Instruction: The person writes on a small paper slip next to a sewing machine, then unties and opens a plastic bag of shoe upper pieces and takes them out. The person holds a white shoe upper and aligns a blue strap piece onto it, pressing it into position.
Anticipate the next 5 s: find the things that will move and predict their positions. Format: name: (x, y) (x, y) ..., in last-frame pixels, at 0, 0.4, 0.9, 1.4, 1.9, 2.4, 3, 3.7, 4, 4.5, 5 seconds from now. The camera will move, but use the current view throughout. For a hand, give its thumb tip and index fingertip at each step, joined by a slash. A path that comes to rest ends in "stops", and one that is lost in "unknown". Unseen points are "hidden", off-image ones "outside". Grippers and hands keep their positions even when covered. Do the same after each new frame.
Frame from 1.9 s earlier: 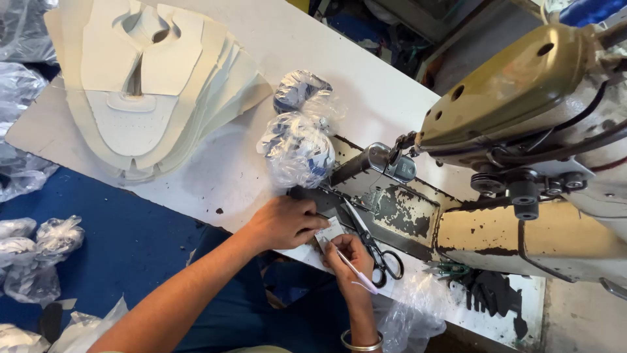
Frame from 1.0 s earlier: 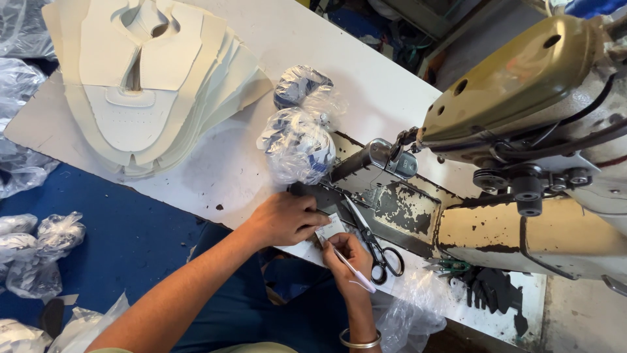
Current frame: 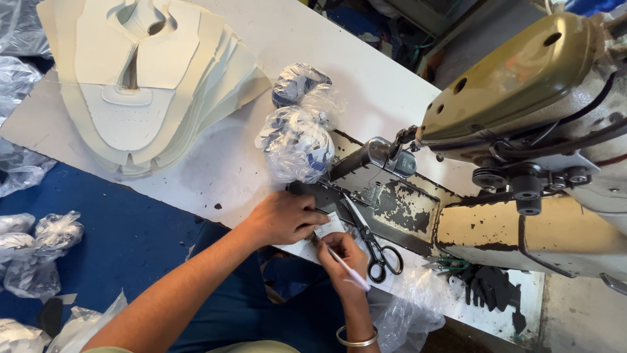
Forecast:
light purple pen: (346, 267) (355, 263) (365, 260) (362, 262) (358, 260) (358, 259) (383, 265) (376, 259) (388, 263) (390, 271) (366, 247)
left hand: (313, 230)/(325, 222) (313, 229)/(326, 222) (314, 229)/(326, 222) (316, 228)/(324, 219) (316, 229)/(324, 220) (317, 228)/(326, 220) (317, 214)/(323, 200) (324, 210)/(321, 199) (321, 213)/(317, 202) (320, 219)/(315, 208) (311, 224)/(309, 213)
right hand: (320, 243)/(324, 241) (330, 237)/(331, 237) (343, 234)/(346, 233) (339, 234)/(342, 232) (332, 236)/(336, 235) (332, 234)/(337, 233) (381, 240)/(355, 230) (380, 257)/(350, 250) (392, 265)/(363, 271) (380, 271)/(361, 260) (373, 252)/(355, 262)

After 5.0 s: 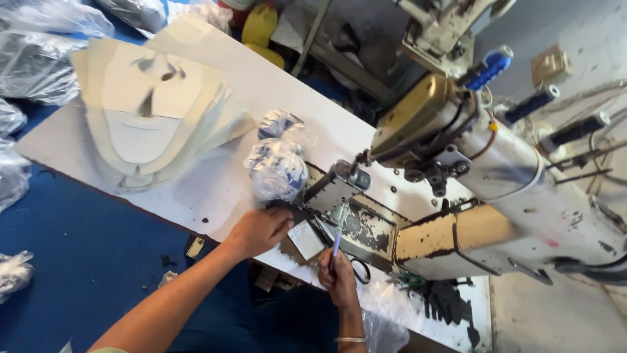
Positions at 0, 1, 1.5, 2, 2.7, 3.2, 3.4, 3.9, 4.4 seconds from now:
light purple pen: (335, 249) (304, 262) (299, 258) (305, 258) (335, 252) (324, 243) (325, 242) (324, 245) (367, 252)
left hand: (290, 225)/(288, 218) (285, 225)/(281, 223) (291, 260)/(304, 238) (291, 261)/(295, 255) (292, 246)/(294, 236) (289, 234)/(292, 227) (288, 232)/(291, 225) (288, 241)/(295, 235) (287, 230)/(288, 221)
right hand: (340, 252)/(326, 263) (311, 261)/(306, 278) (301, 254)/(298, 272) (303, 260)/(302, 278) (337, 258)/(324, 273) (332, 255)/(324, 248) (335, 254)/(326, 246) (317, 255)/(311, 247) (381, 269)/(367, 262)

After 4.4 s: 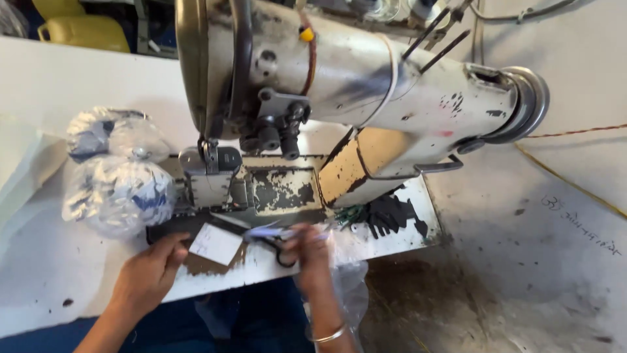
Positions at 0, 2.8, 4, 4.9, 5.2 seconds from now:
light purple pen: (279, 233) (363, 226) stops
small white paper slip: (216, 244) (624, 268) hidden hidden hidden
knotted plastic bag of blue and white pieces: (118, 181) hidden (123, 255) (141, 257) (156, 260)
left hand: (184, 251)/(183, 237) (184, 204)/(167, 160) (108, 325)/(110, 284) (118, 229)/(108, 219) (124, 237)/(114, 230)
right hand: (312, 232)/(297, 230) (587, 280)/(624, 290) (156, 245)/(163, 228) (144, 243)/(153, 214) (155, 229)/(153, 220)

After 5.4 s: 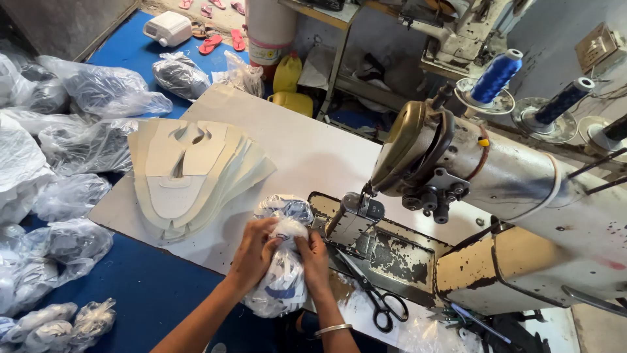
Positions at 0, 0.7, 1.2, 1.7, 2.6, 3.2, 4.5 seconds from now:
knotted plastic bag of blue and white pieces: (280, 266) (286, 272) (284, 286) (283, 290) (273, 278) (280, 272) (273, 257)
left hand: (276, 239)/(271, 225) (283, 250)/(275, 230) (278, 264)/(274, 248) (276, 275)/(266, 255) (277, 278)/(268, 250) (289, 313)/(297, 299) (273, 277)/(271, 262)
right hand: (297, 238)/(296, 235) (304, 241)/(304, 235) (308, 240)/(306, 234) (302, 263)/(311, 252) (287, 276)/(292, 252) (318, 266)/(318, 252) (289, 253)/(293, 238)

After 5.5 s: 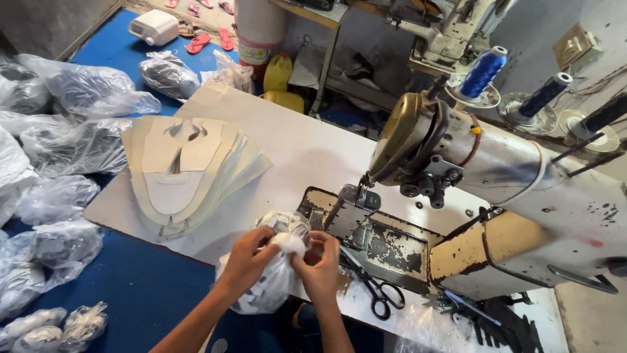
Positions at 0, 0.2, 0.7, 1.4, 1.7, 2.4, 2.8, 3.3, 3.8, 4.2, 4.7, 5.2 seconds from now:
knotted plastic bag of blue and white pieces: (268, 269) (270, 271) (272, 274) (283, 297) (280, 303) (285, 303) (279, 301) (280, 279) (279, 284) (290, 292) (288, 292) (287, 287)
left hand: (276, 247)/(273, 237) (272, 241)/(271, 242) (276, 247)/(274, 238) (283, 275)/(277, 238) (271, 244)/(273, 244) (277, 257)/(285, 238) (271, 237)/(274, 240) (281, 265)/(266, 246) (273, 267)/(275, 249) (280, 288)/(282, 284) (290, 280)/(284, 258) (272, 282)/(280, 259)
right hand: (290, 256)/(306, 235) (293, 250)/(305, 245) (281, 264)/(299, 235) (300, 255)/(302, 251) (287, 270)/(287, 258) (295, 268)/(290, 267) (285, 282)/(284, 269) (294, 275)/(294, 259) (289, 266)/(299, 243) (325, 243)/(314, 244) (300, 276)/(300, 264) (296, 287)/(304, 264)

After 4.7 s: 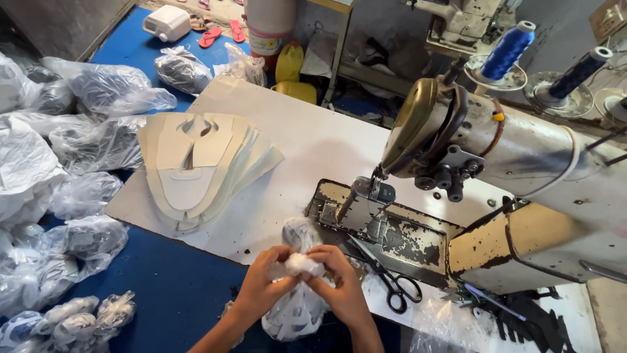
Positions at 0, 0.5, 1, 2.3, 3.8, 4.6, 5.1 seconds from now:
knotted plastic bag of blue and white pieces: (296, 291) (296, 287) (295, 295) (292, 269) (277, 290) (287, 297) (287, 297)
left hand: (299, 279)/(292, 256) (280, 281)/(287, 258) (288, 268)/(290, 268) (270, 251)/(281, 239) (284, 290)/(287, 273) (292, 280)/(297, 252) (289, 267)/(294, 254)
right hand: (308, 275)/(308, 262) (304, 286)/(312, 263) (311, 262)/(303, 261) (296, 283)/(299, 265) (301, 263)/(321, 234) (300, 270)/(311, 250) (313, 270)/(326, 257)

